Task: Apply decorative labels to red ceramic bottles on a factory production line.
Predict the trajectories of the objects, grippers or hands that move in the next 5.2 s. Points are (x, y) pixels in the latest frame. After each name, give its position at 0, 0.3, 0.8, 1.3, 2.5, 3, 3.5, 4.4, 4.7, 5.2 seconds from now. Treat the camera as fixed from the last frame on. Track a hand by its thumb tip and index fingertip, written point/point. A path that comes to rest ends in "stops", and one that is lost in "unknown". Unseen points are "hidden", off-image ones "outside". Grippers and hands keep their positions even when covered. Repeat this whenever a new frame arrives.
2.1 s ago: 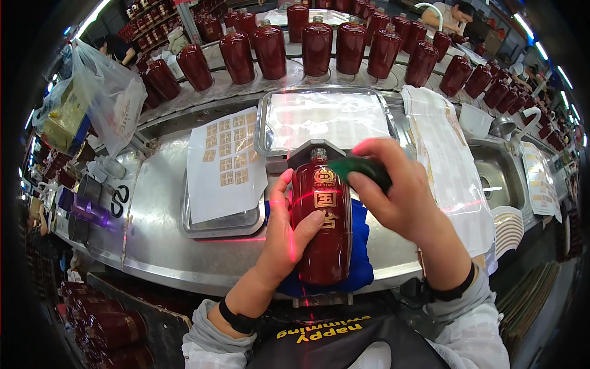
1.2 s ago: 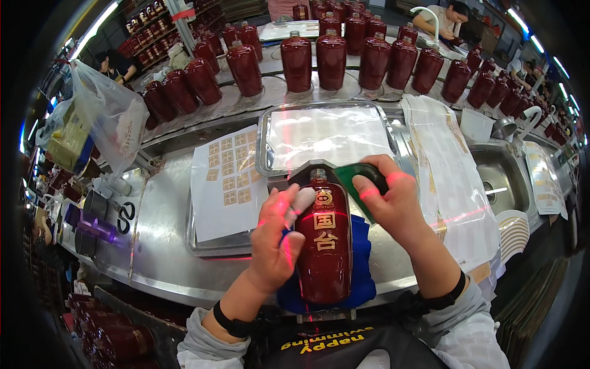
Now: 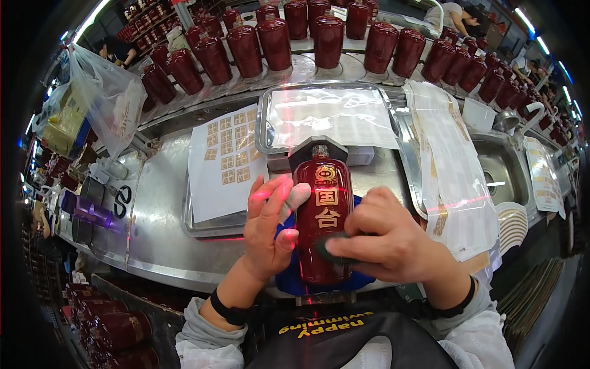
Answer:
red ceramic bottle with gold characters: (324, 218) (324, 220) (324, 219) (324, 220) (324, 219) (327, 221) (323, 219) (316, 212) (312, 216) (307, 220)
green squeegee: (330, 249) (352, 216) (356, 219) (325, 207) (346, 192) (357, 197) (357, 200) (331, 268) hidden hidden
left hand: (304, 234)/(290, 183) (321, 253)/(309, 204) (334, 268)/(333, 219) (338, 288)/(305, 228) (333, 256)/(314, 190) (350, 235)/(341, 184) (301, 191)/(285, 165) (306, 187)/(303, 158) (289, 203)/(285, 167) (279, 218)/(280, 188)
right hand: (351, 247)/(339, 235) (355, 203)/(353, 202) (362, 207)/(358, 207) (347, 226)/(343, 217) (351, 181)/(350, 183) (362, 183)/(354, 186) (361, 182)/(352, 185) (346, 276)/(347, 263) (468, 199)/(457, 183) (477, 162)/(468, 145)

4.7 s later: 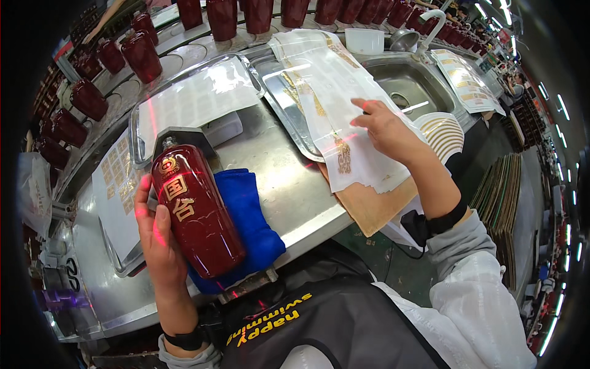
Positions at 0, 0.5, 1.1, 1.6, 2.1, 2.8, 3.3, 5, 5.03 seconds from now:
red ceramic bottle with gold characters: (196, 210) (194, 216) (192, 223) (207, 198) (207, 198) (207, 198) (207, 198) (184, 212) (185, 212)
white translucent cover sheet: (339, 106) (339, 106) (339, 106) (339, 106) (356, 115) (358, 110) (370, 76) hidden hidden
left hand: (157, 209)/(150, 176) (156, 228)/(156, 198) (153, 233)/(155, 205) (223, 250)/(211, 218) (325, 216)/(331, 195) (302, 221)/(310, 198) (183, 235)/(180, 214) (145, 233)/(142, 211) (147, 234)/(143, 211)
right hand: (369, 124)/(348, 112) (377, 85)/(360, 73) (384, 95)/(374, 92) (369, 189)/(370, 174) (369, 178)/(370, 172) (373, 171)/(374, 165) (410, 41)/(415, 35) (395, 178)/(382, 161) (394, 178)/(382, 160)

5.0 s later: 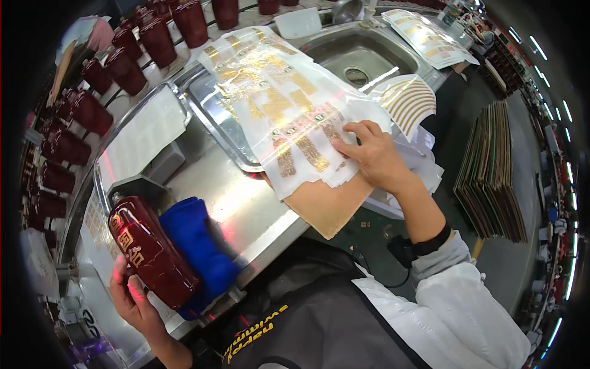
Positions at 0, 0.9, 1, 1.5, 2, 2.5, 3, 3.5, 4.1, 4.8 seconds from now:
red ceramic bottle with gold characters: (152, 251) (161, 255) (162, 257) (163, 258) (149, 254) stops
gold band label with green emblem: (288, 73) (288, 73) (288, 73) (297, 67) (214, 94) (151, 292) (173, 265) stops
left hand: (128, 278)/(120, 260) (140, 286)/(132, 270) (140, 286)/(134, 271) (139, 283)/(134, 270) (124, 269)/(113, 250) (142, 300)/(146, 300) (153, 276)/(154, 279) (151, 268)/(152, 275) (141, 270)/(133, 256) (164, 274)/(131, 244)
right hand: (357, 162)/(338, 147) (329, 78)/(305, 82) (334, 88)/(314, 90) (328, 73)/(335, 80) (223, 75)/(232, 65) (134, 258)/(153, 244) (202, 229)/(212, 226) stops

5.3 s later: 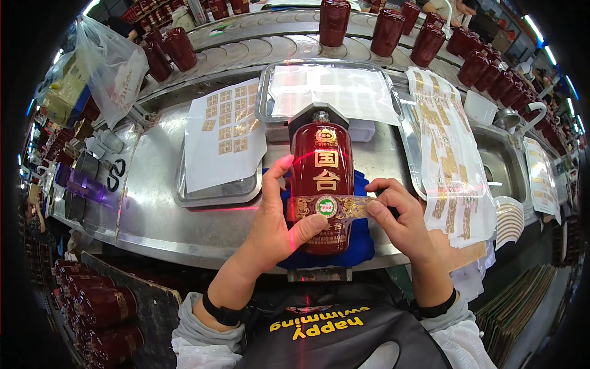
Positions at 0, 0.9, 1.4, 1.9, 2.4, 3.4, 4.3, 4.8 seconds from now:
green squeegee: hidden hidden (324, 268) (348, 251) (369, 225) hidden hidden hidden
left hand: (328, 221)/(292, 159) (316, 212)/(291, 159) (316, 210)/(293, 157) (306, 217)/(291, 160) (316, 225)/(292, 165) (303, 211)/(290, 165) (287, 209)/(280, 175) (330, 247)/(300, 190)
right hand: (370, 206)/(373, 209) (352, 239)/(349, 201) (354, 259)/(338, 246) (360, 269)/(353, 253) (364, 232)/(368, 215) (357, 239)/(348, 202) stops

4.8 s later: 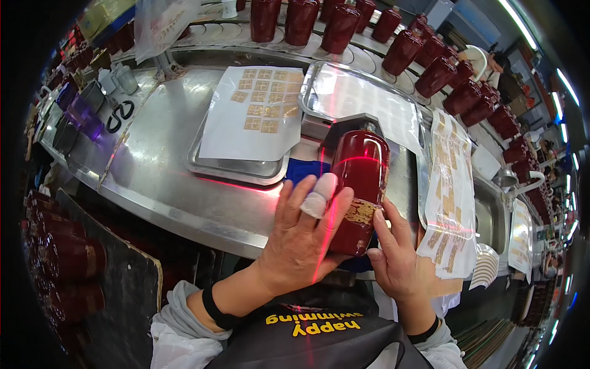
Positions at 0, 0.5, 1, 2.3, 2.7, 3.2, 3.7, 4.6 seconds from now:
green squeegee: hidden hidden (388, 227) (383, 218) (381, 235) (368, 263) (376, 201) (360, 226)
gold band label with green emblem: (360, 212) (346, 209) (346, 210) hidden (358, 210) (349, 208) (345, 209) (340, 207)
left hand: (341, 250)/(336, 188) (339, 255)/(330, 177) (338, 254)/(334, 184) (329, 246)/(370, 215) (339, 247)/(362, 205) (333, 248)/(339, 202) (328, 245)/(325, 193) (327, 241)/(327, 182)
right hand: (365, 249)/(374, 213) (363, 251)/(373, 216) (362, 250)/(372, 217) (393, 212)/(389, 204) (375, 245)/(386, 232) (371, 253)/(380, 243) (383, 221)/(394, 209) (376, 233)/(385, 216)

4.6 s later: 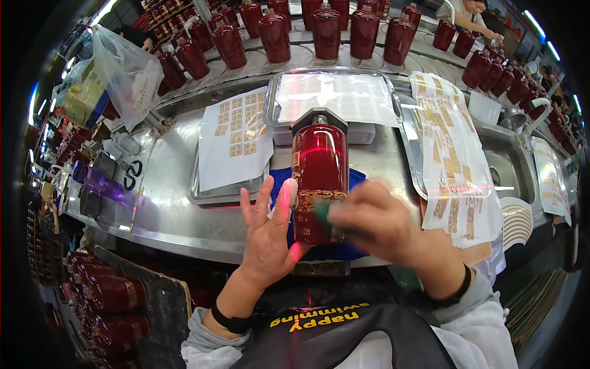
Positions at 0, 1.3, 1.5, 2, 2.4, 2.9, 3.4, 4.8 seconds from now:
red ceramic bottle with gold characters: (320, 181) (323, 182) (322, 181) (323, 181) (323, 182) (322, 181) (321, 182) (301, 183)
green squeegee: (324, 215) (337, 197) (332, 248) (346, 222) (322, 253) (342, 242) (349, 204) hidden
gold band label with green emblem: (312, 202) (326, 200) (333, 200) (326, 200) (323, 201) (326, 200) (327, 200) (299, 200)
left hand: (315, 236)/(285, 184) (318, 239)/(288, 182) (320, 239)/(286, 181) (325, 241)/(290, 183) (326, 243)/(288, 181) (329, 242)/(289, 179) (335, 243)/(288, 181) (299, 238)/(277, 189)
right hand: (348, 218)/(343, 199) (342, 224)/(338, 206) (337, 255)/(323, 240) (339, 229)/(338, 207) (329, 259)/(321, 245) (332, 239)/(329, 219) (354, 187)/(355, 175) (513, 209)/(510, 197)

